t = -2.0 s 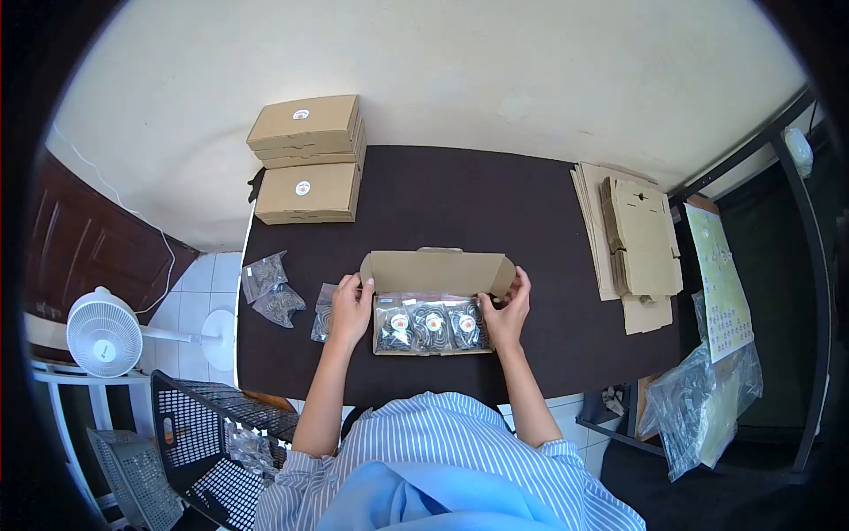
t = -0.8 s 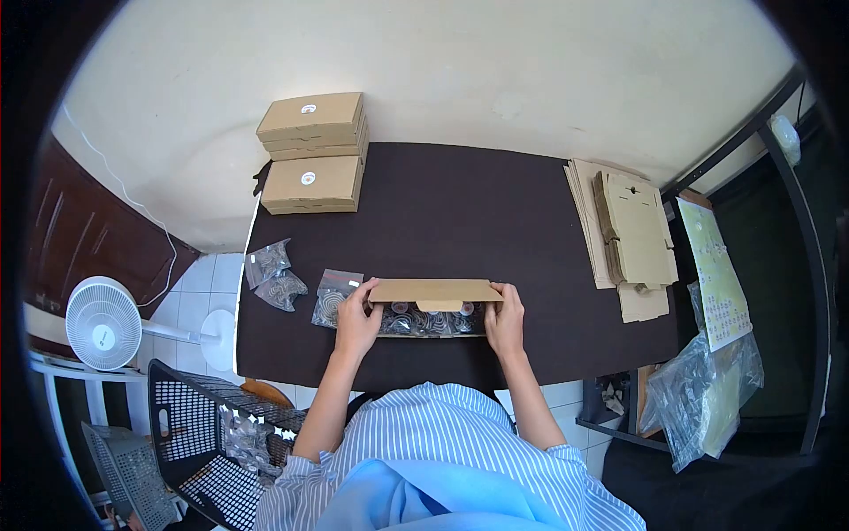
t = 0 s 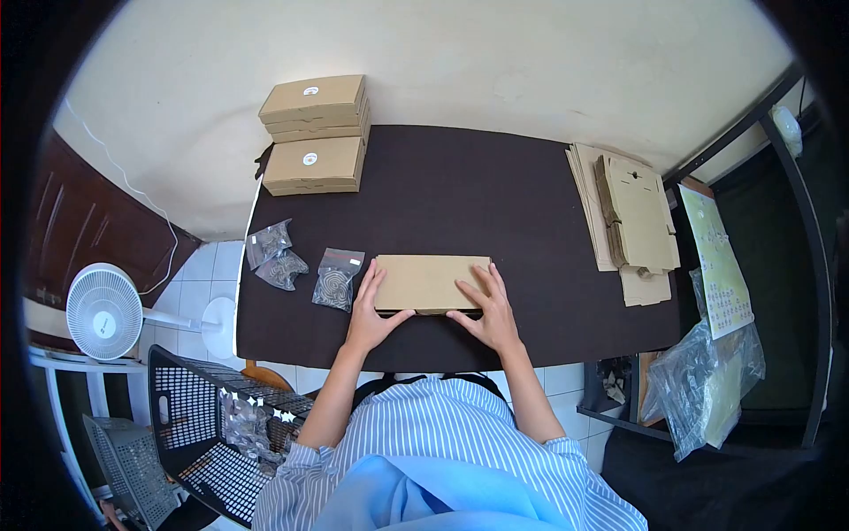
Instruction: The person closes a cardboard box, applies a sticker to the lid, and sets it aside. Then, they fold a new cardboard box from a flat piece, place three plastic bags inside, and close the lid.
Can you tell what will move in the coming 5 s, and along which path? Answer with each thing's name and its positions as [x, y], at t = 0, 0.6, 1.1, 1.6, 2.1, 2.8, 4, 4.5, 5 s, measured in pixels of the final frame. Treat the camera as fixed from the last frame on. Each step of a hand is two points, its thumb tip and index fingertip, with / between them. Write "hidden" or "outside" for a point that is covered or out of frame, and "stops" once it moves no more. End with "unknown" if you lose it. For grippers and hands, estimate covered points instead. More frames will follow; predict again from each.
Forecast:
right hand: [449, 317]/[459, 283] [450, 316]/[459, 285] [449, 316]/[459, 285] [450, 315]/[459, 286] [451, 315]/[459, 285] [458, 313]/[457, 315] [450, 313]/[448, 314] stops

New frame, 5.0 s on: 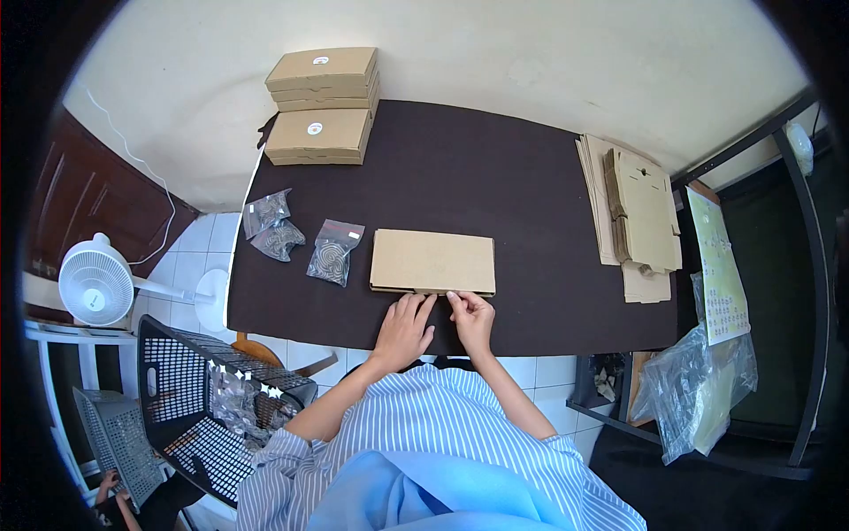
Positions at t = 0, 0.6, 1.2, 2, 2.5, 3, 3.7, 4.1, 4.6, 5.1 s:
brown cardboard box: [432, 262] [433, 263] [433, 263] [433, 262] [432, 262] [433, 262] [433, 263] [434, 262] [435, 259] [484, 268]
left hand: [432, 330]/[432, 294] [430, 331]/[431, 294] [429, 331]/[432, 294] [428, 331]/[430, 295] [428, 332]/[431, 295] [428, 332]/[430, 295] [422, 297]/[423, 291] [421, 299]/[423, 294] [427, 283]/[425, 239] [438, 279]/[415, 238]
right hand: [450, 293]/[448, 296] [449, 293]/[446, 297] [450, 291]/[447, 296] [451, 292]/[452, 297] [450, 293]/[449, 298] [450, 292]/[448, 295] [454, 297]/[456, 297] [452, 301]/[451, 291] [444, 277]/[461, 248] [517, 289]/[541, 282]

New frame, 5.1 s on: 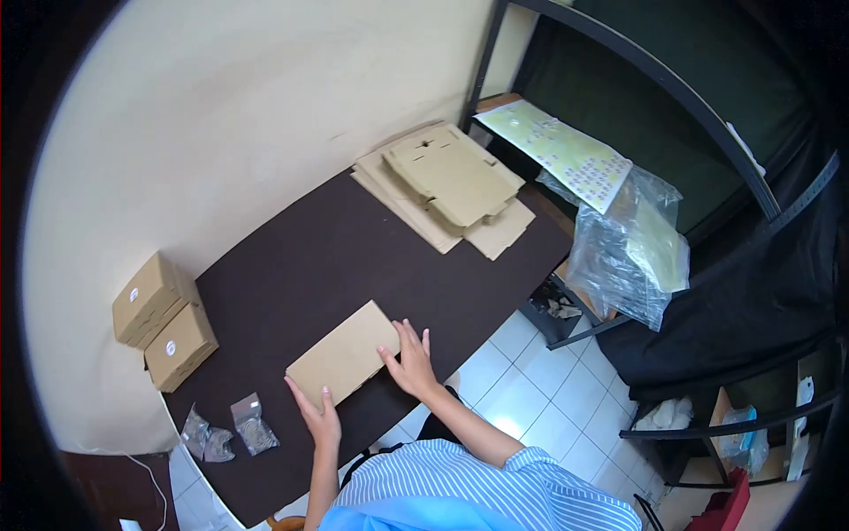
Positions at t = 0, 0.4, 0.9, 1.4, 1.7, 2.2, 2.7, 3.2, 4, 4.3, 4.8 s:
brown cardboard box: [345, 356] [441, 295] [454, 287] stops
left hand: [324, 391]/[285, 376] [436, 325]/[392, 303] [445, 321]/[411, 300] [445, 319]/[412, 299] unknown
right hand: [381, 349]/[398, 323] [476, 286]/[488, 269] [548, 181]/[550, 179] [542, 164]/[547, 165] [539, 163]/[545, 162] [537, 165]/[542, 160] [544, 166]/[547, 160] [556, 158]/[554, 147] [557, 157]/[555, 155] [559, 158]/[557, 156] [562, 145]/[555, 145]

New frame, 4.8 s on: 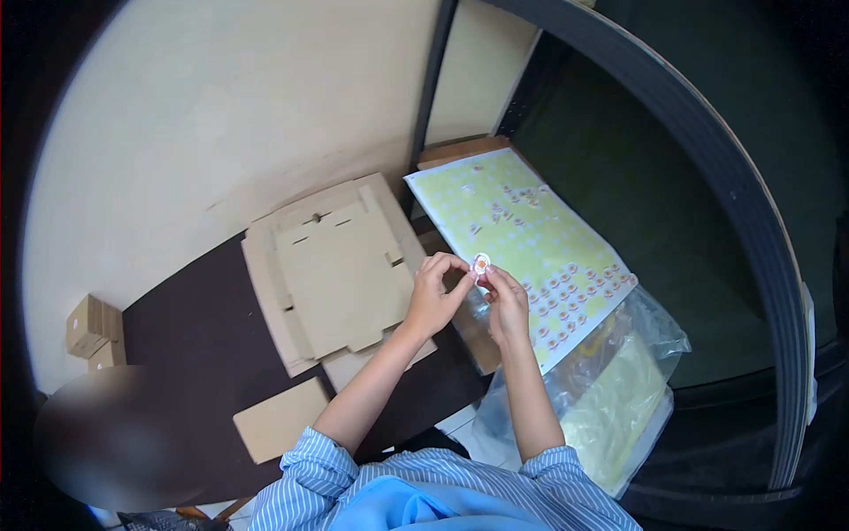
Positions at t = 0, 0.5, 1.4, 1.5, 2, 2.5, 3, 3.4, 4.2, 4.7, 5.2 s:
brown cardboard box: [283, 419] [283, 419] [283, 423] [283, 423] [283, 423] [282, 423] [281, 423] [281, 424] [278, 425] [281, 424] [217, 425]
round white logo sticker: [482, 264] [284, 401] [283, 422] [285, 421] [280, 425] [279, 425] [279, 425] [278, 425] [277, 427] [280, 425] [215, 428]
left hand: [471, 277]/[464, 269] [284, 406]/[279, 402] [278, 444]/[266, 426] [277, 443]/[265, 426] [278, 444]/[271, 429] [278, 443]/[274, 430] [284, 448]/[283, 433] [290, 451]/[281, 431] [285, 454]/[263, 429] [264, 448]/[232, 429] [209, 451]/[183, 430]
right hand: [490, 269]/[481, 265] [292, 411]/[299, 403] [289, 420]/[291, 416] [292, 418]/[294, 415] [292, 418]/[294, 415] [290, 420]/[293, 417] [288, 421]/[293, 419] [286, 415]/[298, 393] [281, 416]/[298, 384] [308, 423]/[331, 387] [250, 450]/[237, 415]

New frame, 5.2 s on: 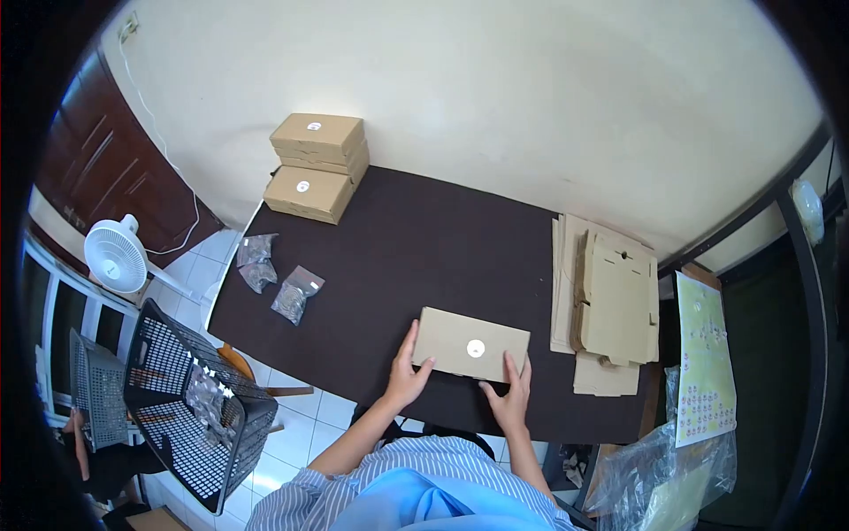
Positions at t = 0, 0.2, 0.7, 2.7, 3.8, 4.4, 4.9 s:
brown cardboard box: [471, 345] [384, 287] [294, 188] [302, 181] stops
round white logo sticker: [475, 348] [387, 287] [293, 188] [299, 176] stops
flat die-cut cardboard box blank: [620, 300] [620, 300] [620, 300] [622, 303] [391, 349] [406, 319] [422, 333]
left hand: [432, 360]/[415, 323] [345, 305]/[327, 280] [267, 200]/[260, 186] outside [309, 310]/[353, 323] [373, 372]/[376, 353] [324, 346]/[349, 345]
right hand: [480, 385]/[509, 351] [407, 323]/[426, 291] [309, 215]/[319, 193] [593, 336]/[594, 332] [445, 421]/[440, 424] [437, 361]/[460, 343] [458, 361]/[486, 342]

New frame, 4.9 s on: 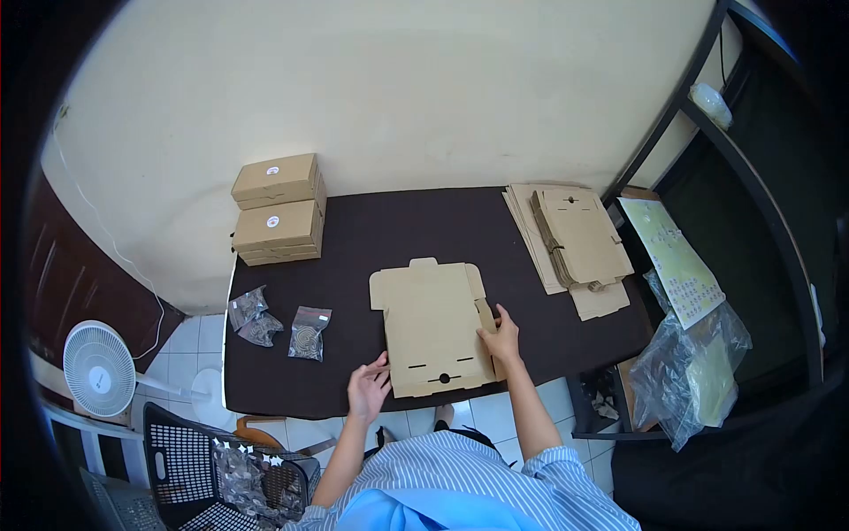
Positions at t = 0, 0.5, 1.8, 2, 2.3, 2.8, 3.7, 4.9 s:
flat die-cut cardboard box blank: [432, 328] [434, 330] [433, 331] [434, 329] [434, 327] [435, 325] [434, 326] [437, 349]
left hand: [361, 365]/[382, 356] [393, 366]/[376, 345] [388, 342]/[366, 311] [388, 329]/[368, 301] [404, 326]/[391, 300] [411, 325]/[392, 295] [412, 325]/[385, 294] [417, 373]/[400, 331]
right hand: [480, 331]/[495, 307] [487, 346]/[496, 331] [483, 327]/[495, 301] [479, 313]/[488, 287] [456, 316]/[465, 288] [478, 296]/[486, 271] [426, 284]/[423, 266] [445, 347]/[430, 327]

